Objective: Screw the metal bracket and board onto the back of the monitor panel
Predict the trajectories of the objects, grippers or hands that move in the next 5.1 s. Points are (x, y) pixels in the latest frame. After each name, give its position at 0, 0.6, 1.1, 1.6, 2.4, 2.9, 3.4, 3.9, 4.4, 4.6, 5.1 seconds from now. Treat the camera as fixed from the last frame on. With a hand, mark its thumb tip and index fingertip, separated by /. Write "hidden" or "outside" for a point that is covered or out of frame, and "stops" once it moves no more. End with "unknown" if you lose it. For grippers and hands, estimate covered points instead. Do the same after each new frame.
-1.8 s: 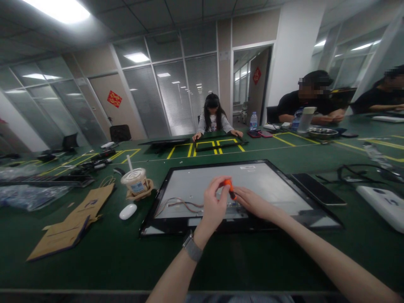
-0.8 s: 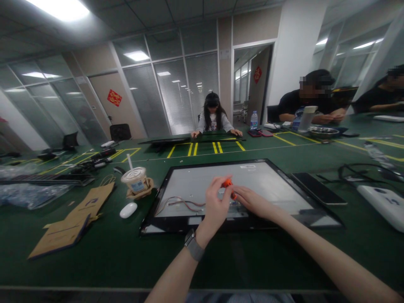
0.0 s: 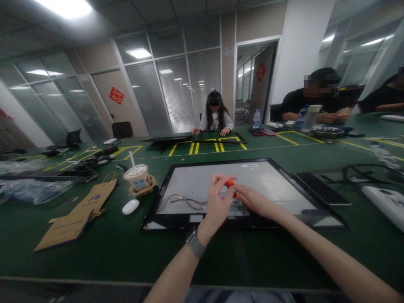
left hand: (234, 185)/(237, 179) (229, 181)/(235, 176) (231, 182)/(235, 178) (231, 183)/(235, 178) (227, 181)/(235, 175) (226, 180)/(235, 176) (226, 180)/(234, 174) (229, 182)/(235, 179) (232, 182)/(231, 179) (230, 181)/(232, 176) (228, 181)/(234, 176)

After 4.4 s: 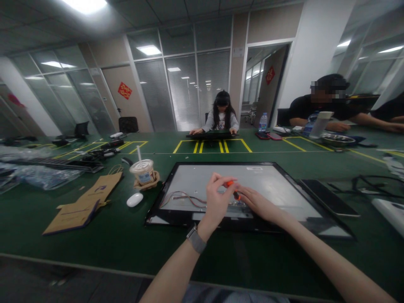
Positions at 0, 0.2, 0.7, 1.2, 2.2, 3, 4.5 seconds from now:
left hand: (238, 183)/(237, 180) (236, 182)/(238, 177) (234, 182)/(240, 177) (233, 181)/(239, 175) (235, 182)/(236, 180) (236, 184)/(237, 179) (227, 178)/(234, 172)

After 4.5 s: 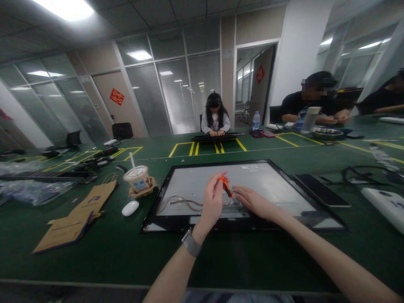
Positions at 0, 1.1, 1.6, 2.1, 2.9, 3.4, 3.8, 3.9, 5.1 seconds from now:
left hand: (222, 180)/(228, 173) (222, 180)/(225, 172) (223, 181)/(227, 173) (231, 186)/(232, 179) (233, 187)/(234, 182) (231, 186)/(234, 179) stops
right hand: (235, 197)/(230, 192) (242, 190)/(237, 185) stops

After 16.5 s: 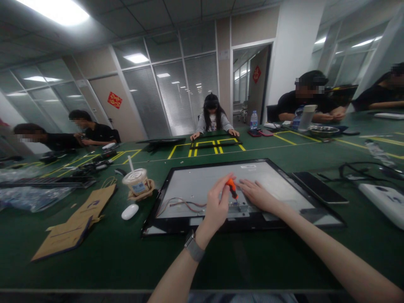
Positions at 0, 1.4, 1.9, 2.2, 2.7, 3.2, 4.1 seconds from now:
left hand: (229, 186)/(234, 175) (230, 186)/(235, 180) (232, 187)/(233, 184) (225, 184)/(231, 178) stops

